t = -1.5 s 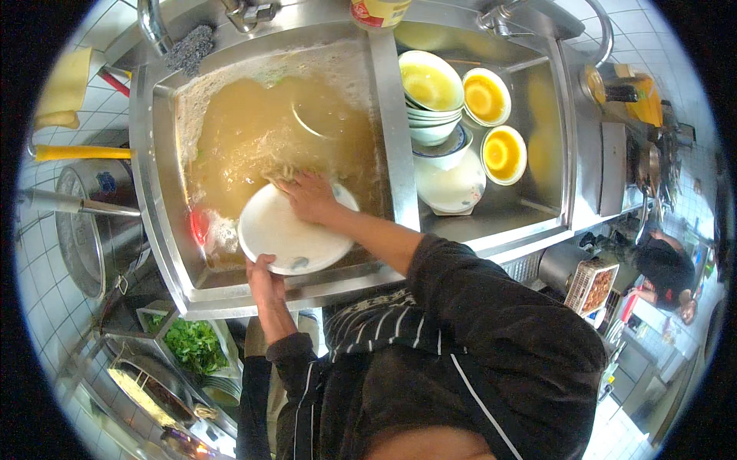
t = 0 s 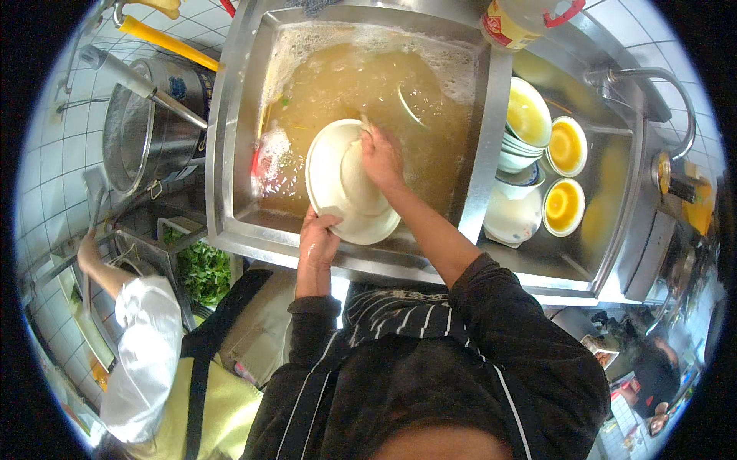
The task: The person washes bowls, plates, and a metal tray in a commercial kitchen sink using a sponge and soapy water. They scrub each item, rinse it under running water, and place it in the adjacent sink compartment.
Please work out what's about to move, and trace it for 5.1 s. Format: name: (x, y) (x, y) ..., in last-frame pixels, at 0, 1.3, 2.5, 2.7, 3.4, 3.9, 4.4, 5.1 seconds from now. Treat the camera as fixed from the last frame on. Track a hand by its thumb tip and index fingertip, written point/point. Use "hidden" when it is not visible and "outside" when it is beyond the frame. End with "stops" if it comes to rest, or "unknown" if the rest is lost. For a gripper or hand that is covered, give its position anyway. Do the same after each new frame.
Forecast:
white plate with leaf motif: (352, 182) (533, 140) (540, 122) stops
pale green bowl with yellow interior: (419, 103) (407, 95) (356, 171) (363, 175) (377, 172) (372, 164) (353, 175) (365, 181)
beige dishcloth: (367, 127) (530, 186) (356, 187) (349, 197) (366, 187) (394, 170) (420, 155) (395, 167)
left hand: (336, 216)/(330, 189) (410, 116)/(406, 119) (345, 177)/(339, 169) (339, 181)/(342, 179) (350, 174)/(357, 173) (323, 162)/(339, 169) (326, 196)/(322, 172) (344, 211)/(355, 186)
right hand: (361, 143)/(363, 130) (549, 169)/(543, 166) (363, 221)/(356, 206) (367, 219)/(351, 202) (363, 211)/(352, 185) (374, 179)/(374, 168) (423, 154)/(427, 149) (365, 122)/(357, 126)

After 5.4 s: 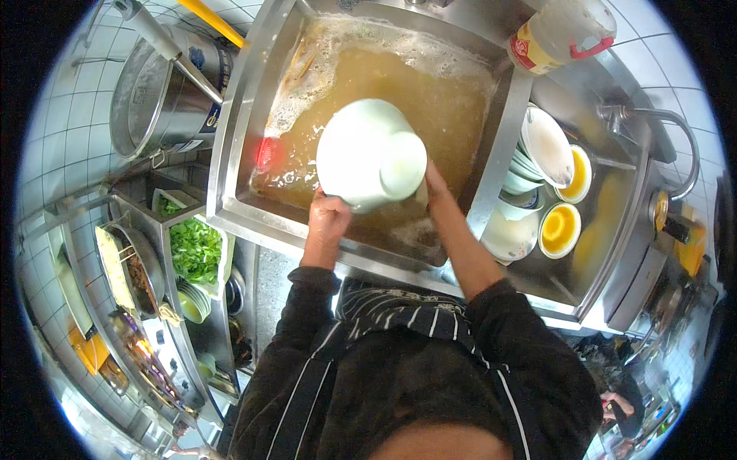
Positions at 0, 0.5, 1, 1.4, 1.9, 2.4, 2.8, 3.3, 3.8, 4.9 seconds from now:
pale green bowl with yellow interior: (370, 155) (379, 139) (369, 168) (368, 162) (519, 213) (506, 237) (496, 229) stops
beige dishcloth: (411, 172) (424, 177) (376, 196) (403, 189) (468, 242) (513, 282) (513, 225) (469, 151) (449, 219) (414, 181)
left hand: (343, 205)/(344, 170) (351, 171)/(344, 160) (348, 173)/(347, 171) (346, 187)/(335, 146) (368, 155)/(367, 144) (315, 168)/(324, 167) (379, 169)/(387, 171) (409, 191)/(411, 167) (416, 161)/(420, 153) (334, 166)/(328, 160)
right hand: (416, 139)/(394, 148) (377, 185)/(382, 176) (375, 211)/(361, 191) (403, 208)/(401, 182) (525, 228)/(530, 218) (524, 252)/(521, 254) (529, 218)/(530, 212) (474, 157)/(471, 139) (437, 246)/(434, 230) (408, 180)/(422, 165)

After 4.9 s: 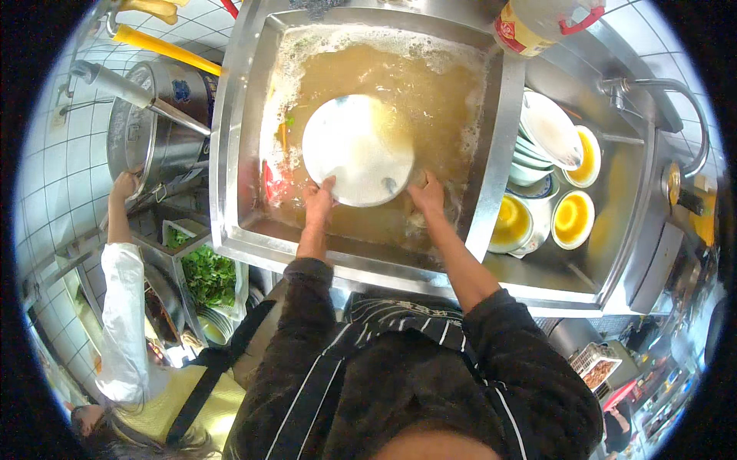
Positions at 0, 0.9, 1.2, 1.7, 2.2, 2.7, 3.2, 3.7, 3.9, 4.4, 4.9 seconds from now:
white plate with leaf motif: (358, 151) (366, 172) (398, 170) (345, 175) (384, 194) (540, 209) (526, 213) stops
pale green bowl with yellow interior: hidden hidden hidden hidden hidden hidden hidden hidden hidden (411, 114) (434, 184)
beige dishcloth: (417, 184) (380, 181) (392, 180) (411, 178) (416, 159) (425, 184) (450, 125) (456, 121) (456, 119) (458, 117) (461, 114)
left hand: (333, 181)/(326, 174) (342, 176)/(334, 171) (329, 181)/(334, 178) (325, 218)/(321, 194) (353, 226)/(350, 196) (521, 248)/(534, 242) (405, 105)/(387, 89) (421, 99)/(414, 89) (423, 102)/(418, 93) (405, 152)/(398, 143) (430, 227)/(428, 223)
right hand: (410, 184)/(423, 166) (364, 225)/(367, 197) (426, 162)/(414, 164) (399, 190)/(396, 181) (412, 163)/(409, 156) (407, 193)/(419, 175) (457, 147)/(446, 126) (461, 142)/(457, 116) (460, 143)/(457, 119) (461, 136)/(456, 113) (461, 131)/(459, 112)

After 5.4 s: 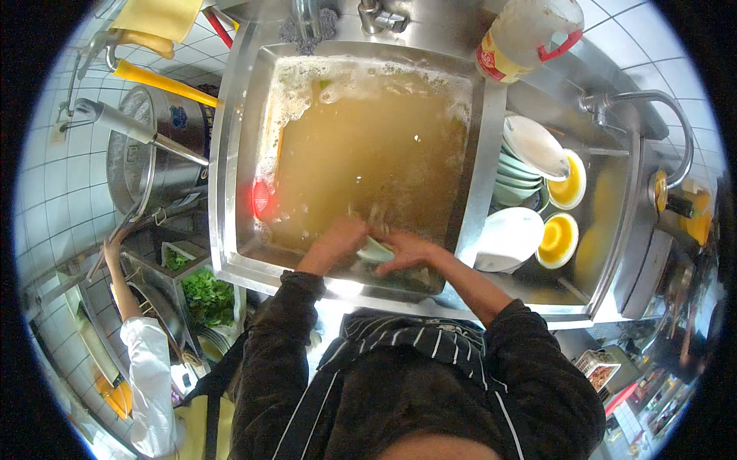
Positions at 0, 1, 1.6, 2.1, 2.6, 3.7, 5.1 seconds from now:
pale green bowl with yellow interior: (374, 242) (365, 207) (377, 213) (419, 202) (579, 196) (523, 182) (523, 182)
beige dishcloth: (378, 225) (365, 231) (362, 222) (462, 234) (561, 247) (466, 153) (462, 147)
left hand: (363, 245)/(366, 236) (348, 214)/(339, 208) (344, 210)/(356, 211) (298, 202)/(302, 201) (319, 220)/(318, 221) (316, 179)/(315, 178) (354, 166)/(353, 165)
right hand: (383, 269)/(373, 240) (371, 261)/(355, 234) (369, 256)/(357, 237) (444, 244)/(440, 225) (573, 212)/(579, 208) (461, 158)/(461, 144) (459, 154)/(460, 145)

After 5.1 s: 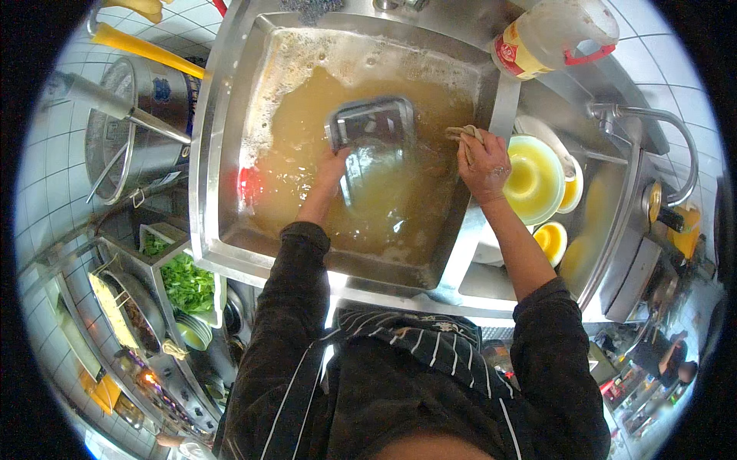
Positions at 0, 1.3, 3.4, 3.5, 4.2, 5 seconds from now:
rectangular metal tray: (374, 149) (347, 180) (332, 214) stops
beige dishcloth: (465, 137) (326, 189) (467, 32) stops
steel wool scrubber: (312, 7) (312, 7) (363, 196) (352, 210) (364, 182) (319, 251)
left hand: (349, 148)/(346, 147) (335, 220)/(339, 214) (333, 260)/(322, 232) (336, 258)/(326, 228) (325, 264)/(314, 236) (311, 256)/(308, 231)
right hand: (465, 145)/(467, 136) (347, 220)/(334, 202) (352, 211)/(353, 197) (345, 225)/(344, 210) (358, 200)/(359, 184) (332, 266)/(327, 249)

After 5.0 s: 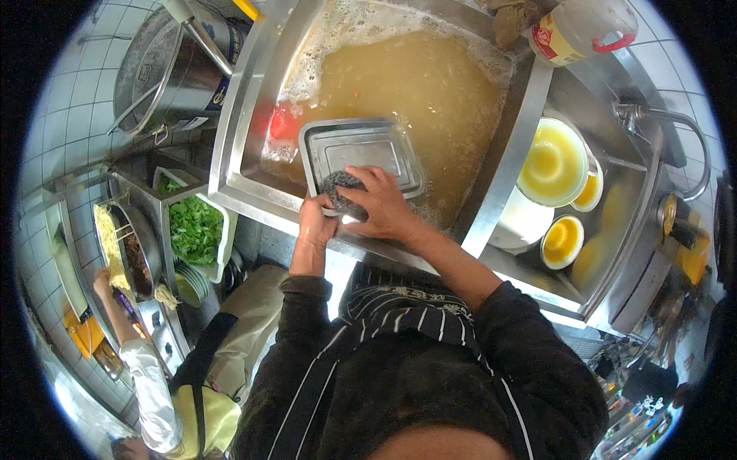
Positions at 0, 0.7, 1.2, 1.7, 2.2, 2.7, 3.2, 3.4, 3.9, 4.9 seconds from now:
rectangular metal tray: (362, 164) (367, 138) (363, 166) (364, 166) (552, 196) (532, 205) stops
steel wool scrubber: (344, 193) (438, 152) (372, 131) (392, 129) (420, 168) (482, 94) (482, 99) (483, 100) (484, 98) (486, 93)
left hand: (333, 202)/(334, 179) (335, 189)/(335, 163) (353, 193)/(351, 168) (348, 197)/(348, 174) (521, 238)/(548, 234) (414, 82)/(402, 53) (330, 101)/(321, 104) (332, 104)/(323, 107) (330, 114)/(325, 115) (355, 123)/(359, 123)
right hand: (354, 213)/(352, 194) (438, 137)/(444, 141) (367, 147)/(373, 127) (381, 141)/(392, 128) (420, 168)/(425, 165) (483, 118)/(484, 93) (487, 105)/(490, 89) (489, 105)/(492, 90) (488, 103)/(492, 87) (491, 96)/(496, 86)

